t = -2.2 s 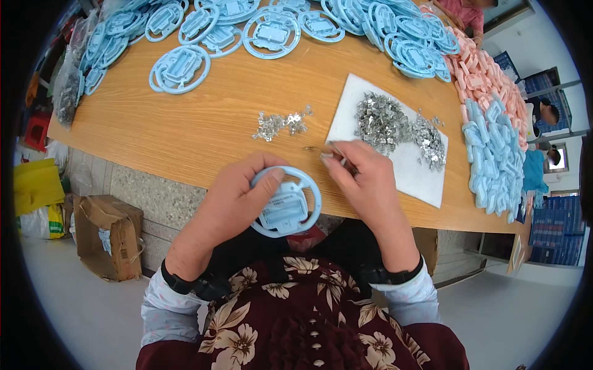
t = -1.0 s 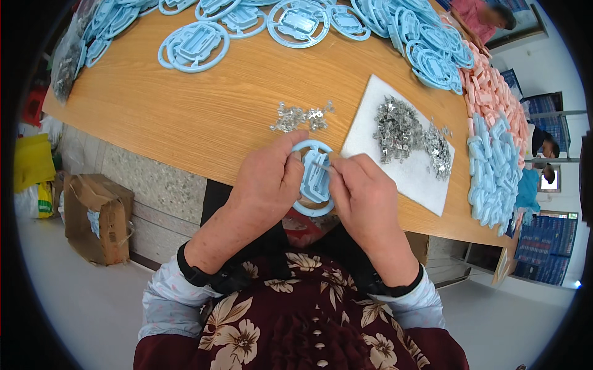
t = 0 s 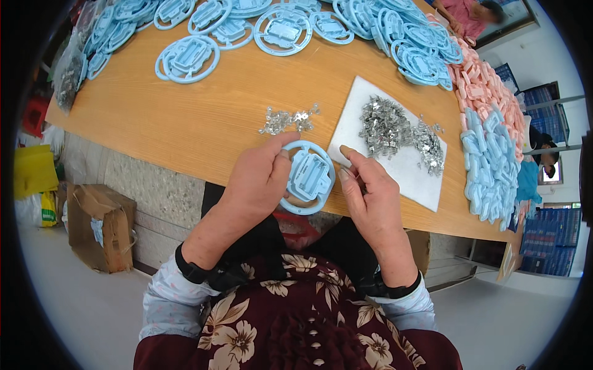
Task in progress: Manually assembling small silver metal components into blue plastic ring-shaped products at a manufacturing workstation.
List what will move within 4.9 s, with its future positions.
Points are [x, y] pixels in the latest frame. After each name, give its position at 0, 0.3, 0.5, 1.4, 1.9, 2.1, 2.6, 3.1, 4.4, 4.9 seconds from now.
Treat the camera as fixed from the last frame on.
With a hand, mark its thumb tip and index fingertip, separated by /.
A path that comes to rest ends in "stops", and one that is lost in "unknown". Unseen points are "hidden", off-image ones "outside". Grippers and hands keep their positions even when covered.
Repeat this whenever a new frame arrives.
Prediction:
blue plastic ring: [307, 177] [317, 187] [320, 176] [320, 175] [318, 177] [318, 176] [321, 175] [327, 181] [426, 262] hidden
blue plastic ring: [283, 31] [283, 31] [283, 31] [283, 31] [283, 31] [283, 31] [283, 31] [283, 31] [283, 31] [305, 74]
small screwdriver: [348, 171] [364, 167] [369, 158] [343, 172] [333, 167] [334, 166] [360, 164] [374, 170] hidden hidden
left hand: [285, 153]/[295, 141] [312, 171]/[318, 146] [324, 174]/[317, 144] [323, 173]/[313, 145] [324, 174]/[313, 146] [324, 174]/[314, 147] [325, 169]/[317, 143] [336, 167]/[341, 151] [345, 116]/[340, 97] [279, 27]/[273, 26]
right hand: [343, 177]/[343, 155] [342, 174]/[338, 160] [365, 166]/[363, 157] [357, 186]/[348, 166] [353, 186]/[342, 164] [354, 187]/[343, 166] [356, 175]/[354, 166] [375, 182]/[366, 172] [437, 263]/[436, 269] [460, 252]/[454, 245]

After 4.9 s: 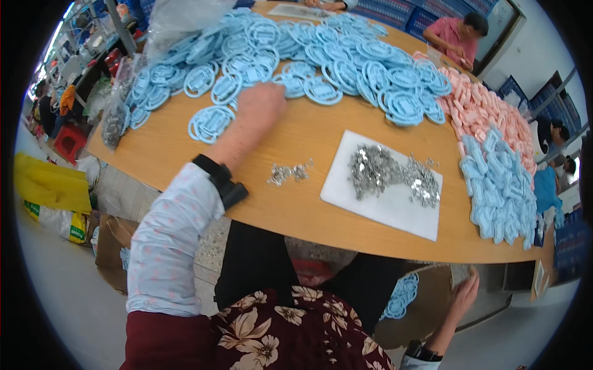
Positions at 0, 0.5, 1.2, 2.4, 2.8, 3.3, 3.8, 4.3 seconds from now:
blue plastic ring: [294, 136] [314, 183] [309, 221] [309, 226] [313, 217] stops
small screwdriver: hidden hidden hidden [344, 182] [361, 202] [341, 209] [321, 211] [350, 206]
left hand: [277, 97]/[273, 96] [297, 161]/[308, 170] [303, 200]/[313, 189] [319, 197]/[318, 200] [311, 195]/[318, 193] [309, 197]/[314, 195] [312, 205]/[313, 196] [306, 199]/[315, 194]
right hand: [472, 276]/[466, 271] [373, 221]/[374, 207] [323, 170]/[323, 163] [332, 200]/[336, 202] [343, 203]/[344, 200] [330, 210]/[333, 205] [326, 215]/[328, 207] [346, 213]/[346, 198]

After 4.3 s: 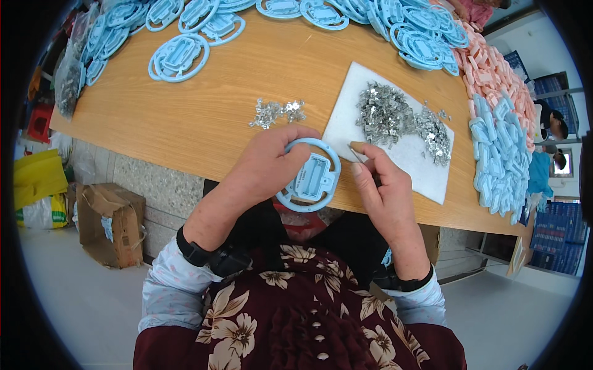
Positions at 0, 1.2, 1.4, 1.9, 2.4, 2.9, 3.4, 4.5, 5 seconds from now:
blue plastic ring: [309, 176] [301, 162] [295, 155] [338, 189] [323, 174] [321, 176] [319, 190] [295, 201] [306, 206]
small screwdriver: [360, 160] hidden hidden hidden [430, 160] [437, 157] [413, 151] [454, 152] [398, 152]
small silver metal clip: hidden hidden hidden hidden hidden hidden [394, 156] hidden [382, 154]
left hand: [305, 147]/[315, 140] [308, 147]/[327, 133] [309, 144]/[328, 132] [326, 181]/[336, 141] [318, 144]/[323, 143] [316, 144]/[321, 143] [317, 162]/[324, 162] [313, 165]/[306, 144] [318, 169]/[317, 174]
right hand: [355, 168]/[356, 148] [324, 175]/[321, 154] [311, 187]/[312, 158] [353, 214]/[349, 202] [425, 157]/[427, 155] [428, 162]/[434, 166] [401, 160]/[405, 160] [447, 155]/[443, 159] [392, 158]/[395, 149]

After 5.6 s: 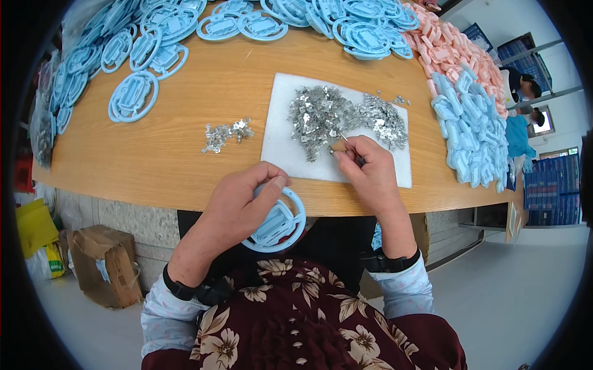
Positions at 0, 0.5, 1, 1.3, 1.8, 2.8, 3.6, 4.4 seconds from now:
blue plastic ring: [274, 220] [298, 208] [297, 202] [291, 195] [287, 192] [289, 192] [274, 194] [264, 226]
small screwdriver: [352, 150] [345, 162] [339, 149] [352, 145] [325, 174] hidden [338, 191] [266, 129]
small silver metal clip: [332, 152] [317, 162] [314, 159] [330, 159] [306, 177] hidden hidden hidden
left hand: [281, 180]/[282, 188] [308, 165]/[309, 170] [305, 163]/[304, 169] [287, 159]/[298, 160] [274, 155]/[287, 153] [275, 156]/[292, 154] [275, 172]/[298, 177] [252, 212]/[264, 187]
right hand: [338, 157]/[341, 149] [324, 169]/[330, 160] [319, 162]/[317, 163] [330, 164]/[328, 163] [312, 182]/[318, 175] [319, 182]/[317, 171] [307, 189]/[308, 170] [267, 142]/[268, 130]

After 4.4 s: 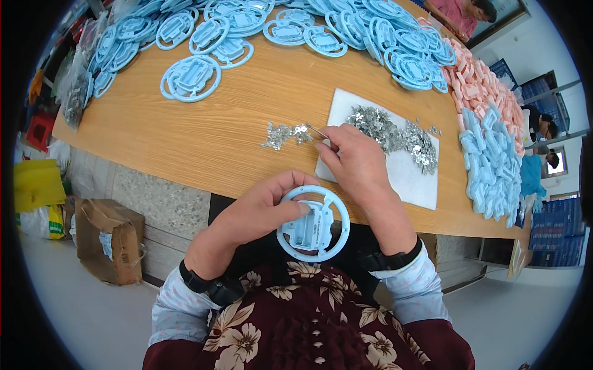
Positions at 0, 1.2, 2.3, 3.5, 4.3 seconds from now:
blue plastic ring: [313, 224] [309, 200] [315, 197] [322, 186] [309, 199]
small screwdriver: [323, 137] [338, 164] [365, 179] hidden [372, 171]
left hand: [307, 210]/[318, 189] [319, 160]/[319, 163] [304, 168]/[316, 163] [320, 188]/[318, 152] [311, 194]/[308, 166]
right hand: [323, 149]/[324, 139] [337, 168]/[341, 163] [351, 183]/[352, 182] [357, 183]/[353, 174] [352, 178]/[354, 175]

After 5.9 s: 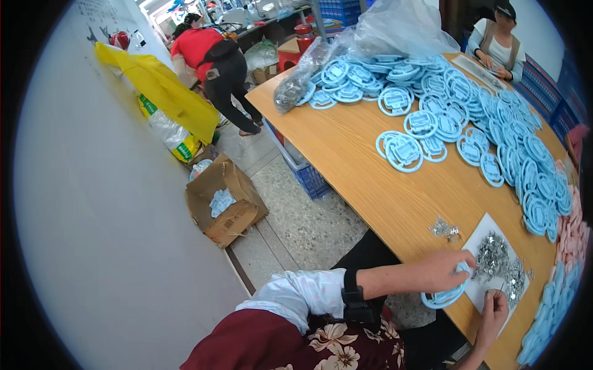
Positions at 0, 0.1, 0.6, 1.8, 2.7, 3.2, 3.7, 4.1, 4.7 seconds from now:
blue plastic ring: [445, 286] [441, 295] [439, 300] [462, 276] [449, 284] stops
left hand: [459, 274]/[465, 260] [466, 287]/[467, 279] [466, 289]/[463, 285] [458, 276]/[472, 251] [455, 283]/[459, 263] stops
right hand: [489, 293]/[489, 295] [481, 294]/[481, 297] [476, 292]/[476, 296] [479, 291]/[479, 286] [463, 284]/[469, 282] [460, 295]/[468, 278] [465, 287]/[469, 281] [462, 278]/[466, 281] [464, 300]/[468, 280]

